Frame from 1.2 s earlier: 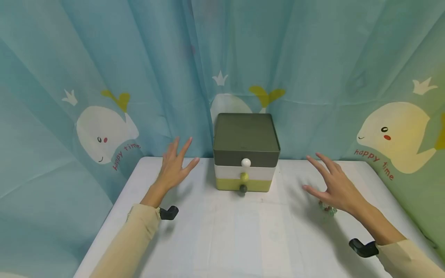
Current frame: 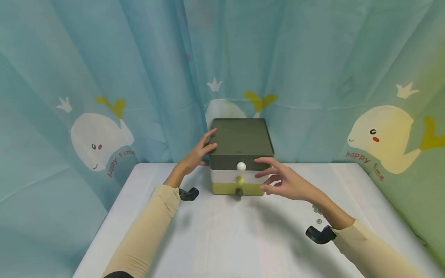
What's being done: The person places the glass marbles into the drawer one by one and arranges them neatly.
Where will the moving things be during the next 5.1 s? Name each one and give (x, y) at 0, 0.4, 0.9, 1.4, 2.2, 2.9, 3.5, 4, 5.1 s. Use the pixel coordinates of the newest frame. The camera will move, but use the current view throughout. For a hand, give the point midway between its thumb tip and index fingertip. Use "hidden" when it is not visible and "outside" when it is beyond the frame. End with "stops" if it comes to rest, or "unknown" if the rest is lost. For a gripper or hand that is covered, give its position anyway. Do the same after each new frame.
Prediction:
dark green drawer with white knob: (241, 163) (241, 163) (242, 163) (242, 163) (243, 167) (243, 176) (243, 181) stops
right hand: (259, 176) (243, 173) (238, 171) (238, 172) (240, 182) (241, 199) (242, 209) (241, 214) (261, 229)

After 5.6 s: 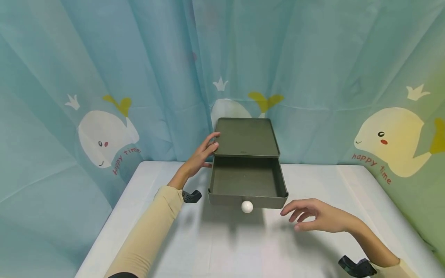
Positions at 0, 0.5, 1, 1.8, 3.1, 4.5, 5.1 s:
greenish glass marble: (329, 208) (329, 208) (329, 208) (329, 208) (331, 211) (332, 192) (330, 171)
right hand: (291, 223) (314, 203) (331, 201) (329, 207) (331, 211) (335, 194) (332, 173)

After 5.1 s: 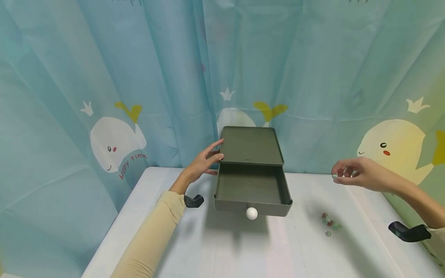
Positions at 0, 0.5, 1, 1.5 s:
greenish glass marble: (334, 177) (324, 159) (305, 149) (282, 146)
right hand: (335, 181) (325, 162) (306, 152) (283, 150)

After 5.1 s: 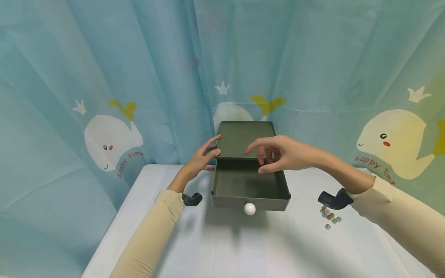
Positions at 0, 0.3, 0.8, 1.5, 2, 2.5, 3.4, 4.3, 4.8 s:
right hand: (253, 164) (269, 162) (301, 167) (332, 185) (339, 193) (339, 199) (341, 213) (339, 221) (339, 221)

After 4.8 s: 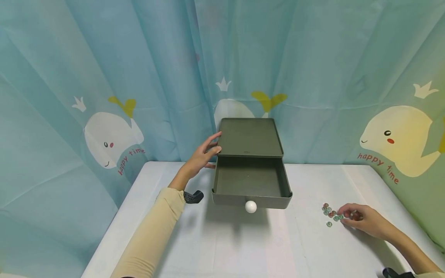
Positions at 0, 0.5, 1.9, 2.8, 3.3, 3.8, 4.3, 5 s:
greenish glass marble: (341, 217) (341, 217) (343, 213) (345, 184) (345, 169) (345, 158) (343, 155) (330, 151)
right hand: (341, 220) (341, 219) (345, 215) (347, 188) (346, 173) (346, 162) (345, 159) (332, 154)

